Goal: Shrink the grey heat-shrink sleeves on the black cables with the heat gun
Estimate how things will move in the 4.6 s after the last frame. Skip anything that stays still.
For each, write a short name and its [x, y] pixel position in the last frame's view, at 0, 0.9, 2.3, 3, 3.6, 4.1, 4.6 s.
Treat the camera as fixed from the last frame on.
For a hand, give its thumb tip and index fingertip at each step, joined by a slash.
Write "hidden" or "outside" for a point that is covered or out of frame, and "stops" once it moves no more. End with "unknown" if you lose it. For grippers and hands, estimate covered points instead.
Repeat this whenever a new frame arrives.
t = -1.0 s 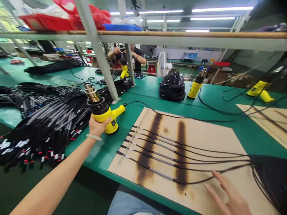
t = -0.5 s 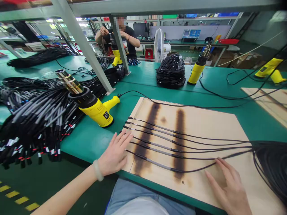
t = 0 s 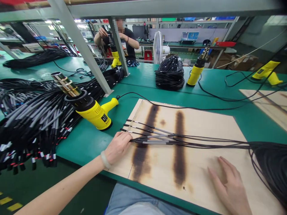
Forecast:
bunch of black cables with grey sleeves: [161, 139] [161, 144] [169, 151] [175, 154] [177, 155] [178, 156] [178, 151]
left hand: [130, 140]/[133, 143] [137, 133]/[144, 124] [135, 145]/[149, 145] [146, 139]/[149, 140] [147, 138]/[150, 139] [148, 138]/[151, 139] [152, 142]/[156, 137]
right hand: [210, 172]/[218, 159] [209, 171]/[217, 160] [182, 153]/[194, 139] [243, 159]/[235, 154] [246, 163]/[235, 157] [246, 166]/[236, 158] [239, 159]/[228, 156]

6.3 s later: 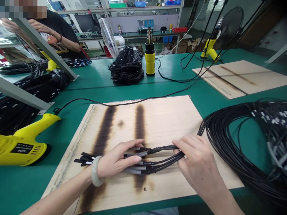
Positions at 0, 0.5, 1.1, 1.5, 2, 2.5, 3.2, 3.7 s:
bunch of black cables with grey sleeves: [142, 160] [143, 163] [144, 162] [143, 148] [142, 146] [141, 145] [139, 145] [138, 146]
left hand: [139, 157]/[144, 141] [144, 177]/[147, 165] [144, 170]/[146, 162] [143, 151]/[141, 146] [139, 146]/[142, 138] [135, 146]/[142, 142] [133, 147]/[140, 139] [130, 149]/[137, 146]
right hand: [181, 148]/[171, 147] [180, 147]/[171, 144] [183, 154]/[171, 146] [176, 162]/[168, 152] [184, 186]/[169, 172] [169, 161]/[162, 156] [165, 152]/[160, 147] [162, 151]/[158, 147]

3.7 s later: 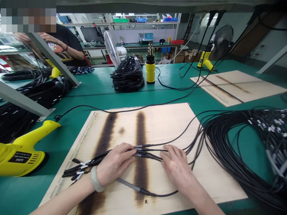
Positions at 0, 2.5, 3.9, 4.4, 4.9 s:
yellow heat gun: [17, 157] [197, 98] [189, 123] [187, 123] [186, 125]
bunch of black cables with grey sleeves: [140, 153] hidden [121, 182] stops
left hand: [133, 158]/[139, 154] [52, 196]/[62, 167] [125, 194]/[129, 189] [120, 193]/[125, 187] [119, 193]/[123, 188]

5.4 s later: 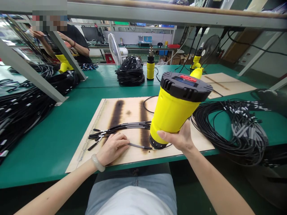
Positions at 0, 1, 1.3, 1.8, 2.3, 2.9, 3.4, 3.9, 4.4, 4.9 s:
right hand: [156, 133]/[163, 117] [156, 136]/[162, 118] [156, 135]/[162, 117] [154, 138]/[160, 119] [153, 138]/[159, 119] [153, 138]/[160, 118] [153, 139]/[160, 119] [154, 135]/[160, 119] [154, 134]/[161, 118] [154, 135]/[160, 122]

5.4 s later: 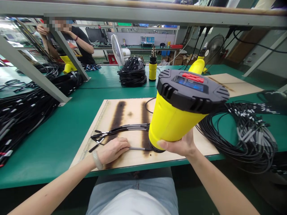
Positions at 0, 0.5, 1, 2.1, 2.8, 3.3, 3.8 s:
yellow heat gun: [179, 115] [180, 115] [180, 113] [178, 115] [183, 96] [179, 87] [189, 78]
left hand: [129, 147]/[131, 150] [128, 148]/[129, 151] [129, 147]/[130, 150] [129, 147]/[130, 150] [129, 137]/[133, 136] [131, 136]/[136, 132] [133, 138]/[137, 140]
right hand: [154, 142]/[160, 130] [153, 143]/[160, 132] [154, 142]/[162, 128] [153, 142]/[158, 133] [155, 122]/[162, 112] [157, 109]/[161, 101] [164, 102]/[166, 99]

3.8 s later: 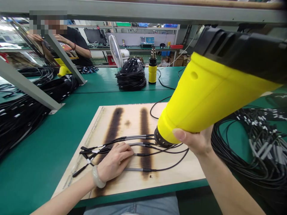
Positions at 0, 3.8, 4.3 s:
yellow heat gun: [209, 96] hidden [52, 134]
bunch of black cables with grey sleeves: [136, 147] [142, 144] [153, 155]
right hand: [172, 129]/[173, 121] [171, 151]/[171, 150] [178, 161]/[172, 153]

